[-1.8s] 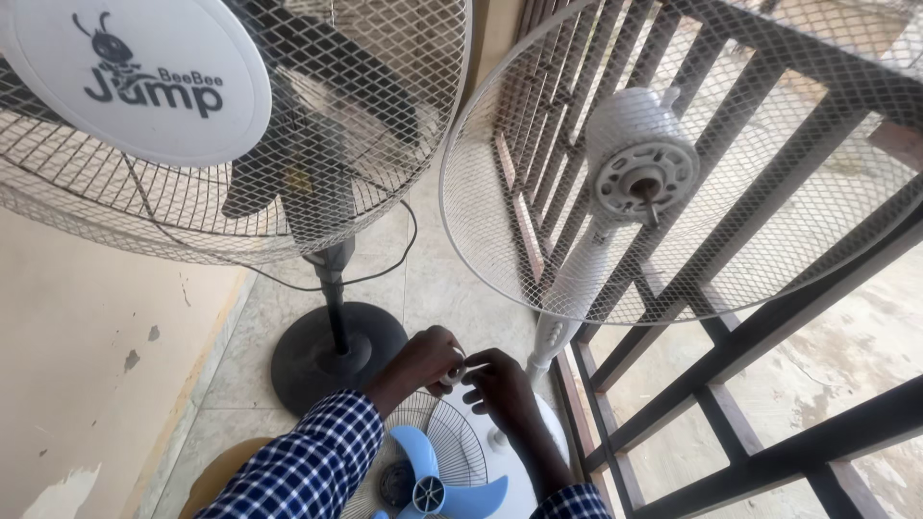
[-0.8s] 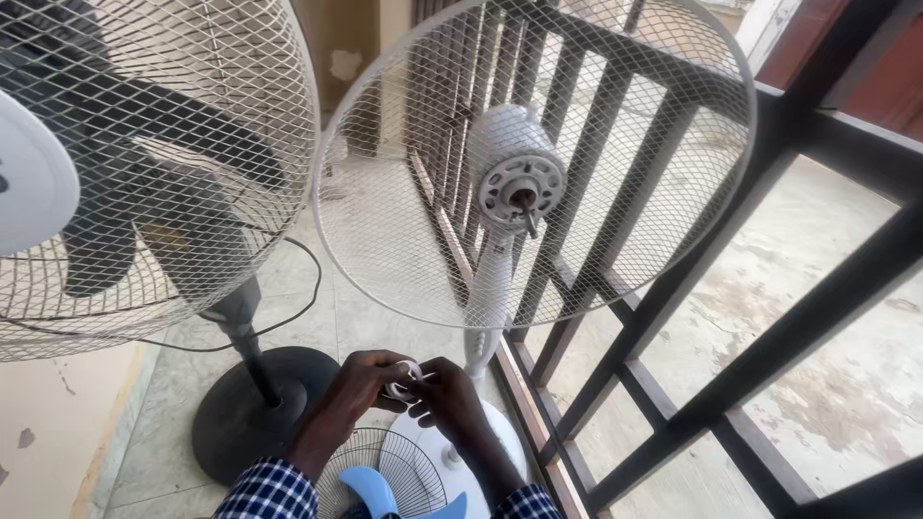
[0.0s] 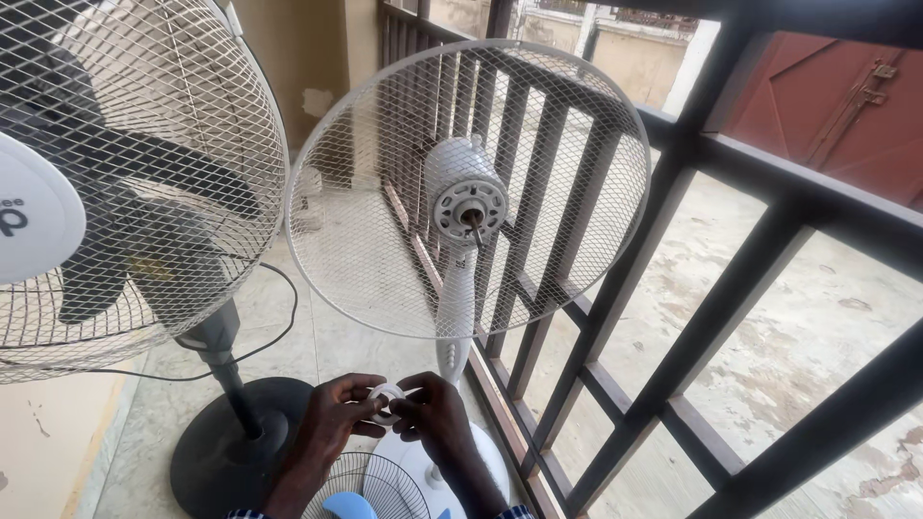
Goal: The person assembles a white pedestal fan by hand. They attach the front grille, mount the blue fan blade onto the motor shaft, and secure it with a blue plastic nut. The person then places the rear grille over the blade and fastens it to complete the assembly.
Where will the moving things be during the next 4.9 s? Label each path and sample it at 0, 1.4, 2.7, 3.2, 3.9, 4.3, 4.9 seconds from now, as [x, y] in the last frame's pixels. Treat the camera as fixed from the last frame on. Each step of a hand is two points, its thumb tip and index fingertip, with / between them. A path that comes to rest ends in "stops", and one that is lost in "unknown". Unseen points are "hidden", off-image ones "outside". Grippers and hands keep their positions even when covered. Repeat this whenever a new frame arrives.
white plastic ring nut: [384, 404] [476, 287] [471, 209] [460, 198] [461, 204] [468, 205] [476, 205]
left hand: [379, 397]/[383, 381] [435, 286]/[449, 277] [438, 234]/[442, 231] [484, 249]/[481, 217] [471, 246]/[479, 229] [473, 254]/[480, 243] [479, 268]/[489, 251]
right hand: [397, 400]/[400, 389] [444, 300]/[490, 267] [450, 225]/[485, 195] [455, 223]/[475, 200] [459, 221]/[477, 194] [462, 224]/[491, 208] [474, 216]/[490, 197]

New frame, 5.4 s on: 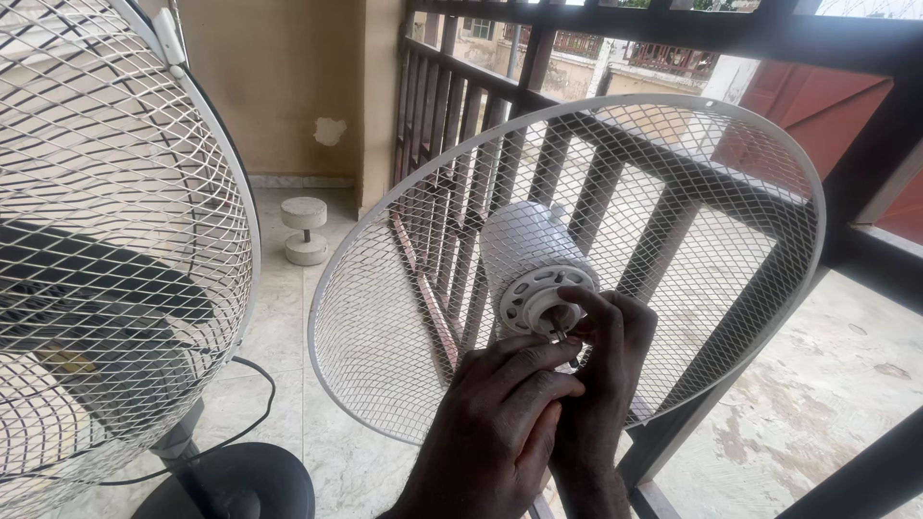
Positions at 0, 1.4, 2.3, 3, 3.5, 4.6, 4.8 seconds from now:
left hand: [559, 413]/[571, 390] [557, 413]/[572, 398] [551, 413]/[566, 400] [520, 348]/[525, 303] [516, 354]/[527, 308] [516, 363]/[536, 327] [513, 363]/[528, 328]
right hand: [547, 323]/[565, 290] [546, 329]/[576, 311] [544, 339]/[578, 300] [519, 333]/[560, 296] [516, 330]/[567, 305] [529, 325]/[577, 297] [532, 318]/[581, 304]

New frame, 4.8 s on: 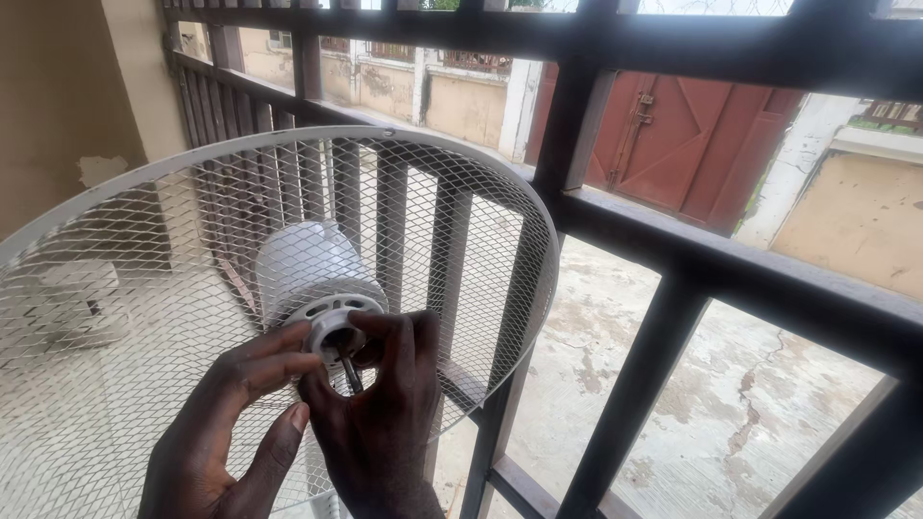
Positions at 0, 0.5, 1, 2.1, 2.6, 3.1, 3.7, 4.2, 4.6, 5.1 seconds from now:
white plastic ring nut: [337, 339] [332, 336] [342, 335] [331, 346] [320, 344] [325, 343] [330, 348] [327, 324] [334, 338] [341, 335]
white mesh fan grille: [281, 329] [281, 329] [281, 329] [309, 324] [316, 319] [322, 315] stops
left hand: [296, 409]/[309, 364] [301, 409]/[310, 369] [309, 408]/[318, 364] [188, 198]/[157, 155] unknown
right hand: [302, 355]/[354, 323] [300, 356]/[346, 317] [298, 350]/[363, 321] [305, 359]/[353, 324] [293, 348]/[334, 324] [302, 344]/[343, 327] [317, 360]/[321, 328] [299, 346]/[347, 309] [319, 357]/[325, 323] [318, 357]/[328, 318]

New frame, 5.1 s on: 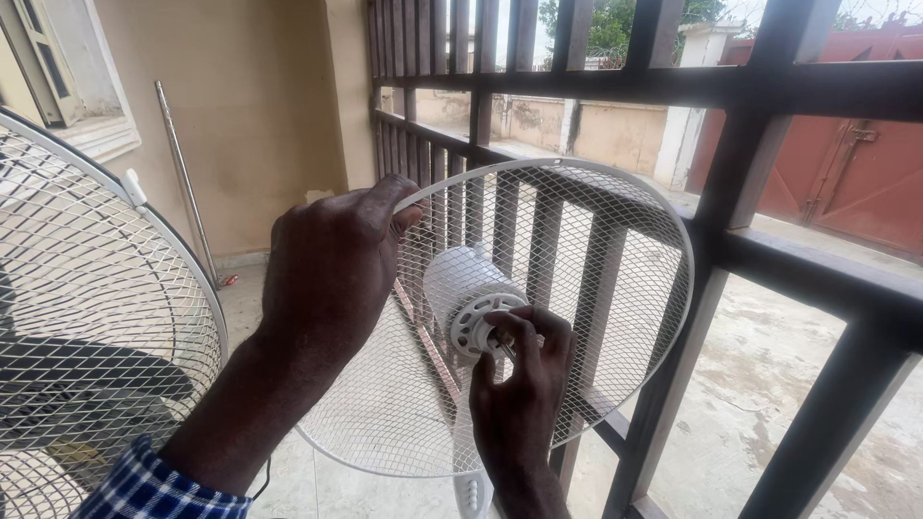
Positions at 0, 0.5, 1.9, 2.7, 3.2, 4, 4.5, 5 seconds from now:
white plastic ring nut: [498, 336] [483, 334] [469, 352] [474, 351] [480, 353] [472, 327] stops
white mesh fan grille: [486, 317] [463, 318] [464, 309] stops
left hand: [407, 207]/[409, 199] [390, 204]/[392, 193] [380, 197]/[372, 188] [369, 204]/[361, 190] [367, 201]/[353, 186] [359, 200]/[356, 183] stops
right hand: [478, 352]/[490, 320] [460, 352]/[489, 313] [454, 372]/[475, 331] [464, 385]/[472, 322] [471, 385]/[478, 329] [454, 351]/[474, 311] [454, 352]/[482, 313] [441, 350]/[487, 343]

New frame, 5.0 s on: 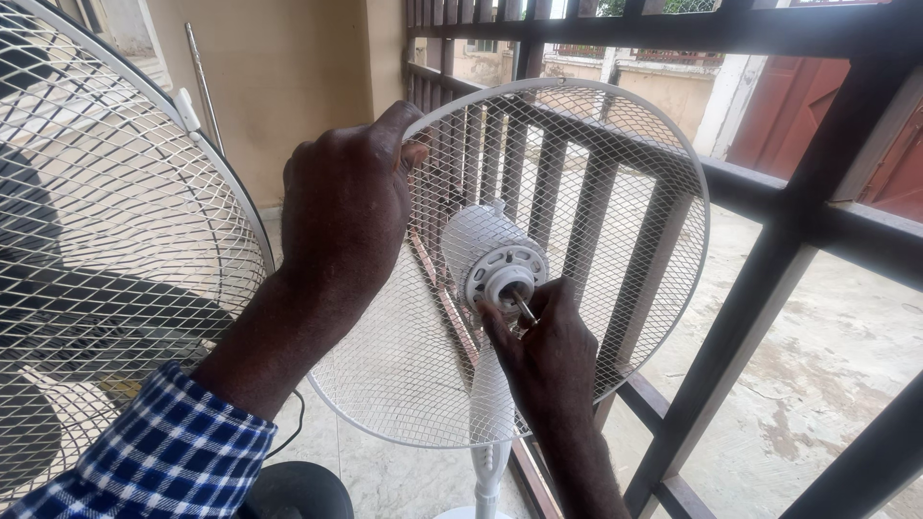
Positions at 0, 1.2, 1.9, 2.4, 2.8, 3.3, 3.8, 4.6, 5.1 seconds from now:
left hand: [412, 143]/[410, 122] [429, 139]/[432, 123] [414, 135]/[413, 111] stops
right hand: [481, 310]/[528, 306] [495, 307]/[536, 284] [487, 302]/[534, 297] [480, 308]/[538, 293] [484, 307]/[534, 294] [493, 300]/[534, 303] [491, 303]/[538, 303] [491, 306]/[534, 278] [491, 309]/[533, 276]

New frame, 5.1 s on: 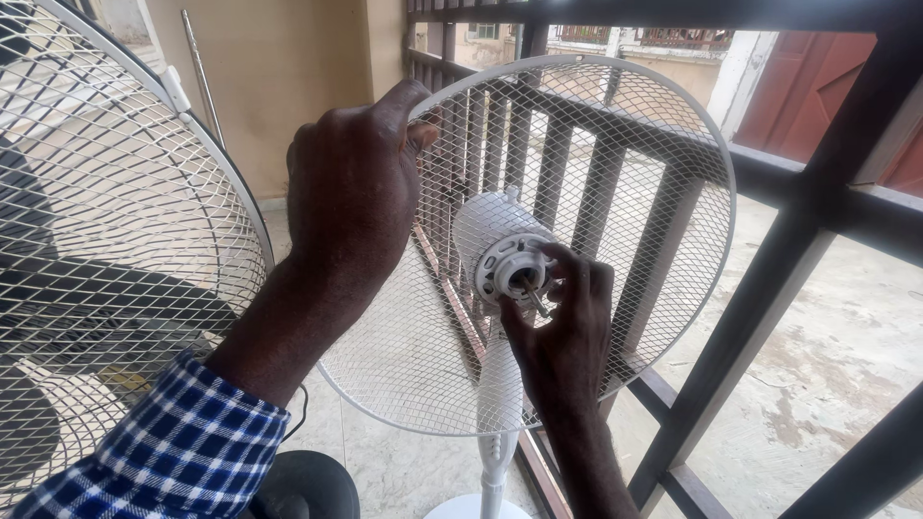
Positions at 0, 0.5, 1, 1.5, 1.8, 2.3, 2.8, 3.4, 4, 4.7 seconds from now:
white plastic ring nut: [521, 274] [518, 278] [522, 276] [521, 274] [522, 273] [527, 277] [527, 278] [545, 276] [528, 279] [525, 284]
left hand: [424, 117]/[415, 94] [430, 115]/[415, 89] [433, 121]/[418, 95] [429, 117]/[420, 91] [436, 119]/[421, 94] [435, 117]/[423, 91] [435, 120]/[435, 95] [435, 188]/[426, 152] [496, 293]/[500, 298] [494, 297]/[510, 273]
right hand: [499, 299]/[542, 265] [489, 309]/[525, 301] [564, 330]/[561, 292] [563, 321]/[551, 298] [559, 311]/[550, 299] [560, 312]/[547, 275] [506, 295]/[538, 267] [520, 273]/[555, 303] [502, 283]/[543, 261] [522, 288]/[536, 275]

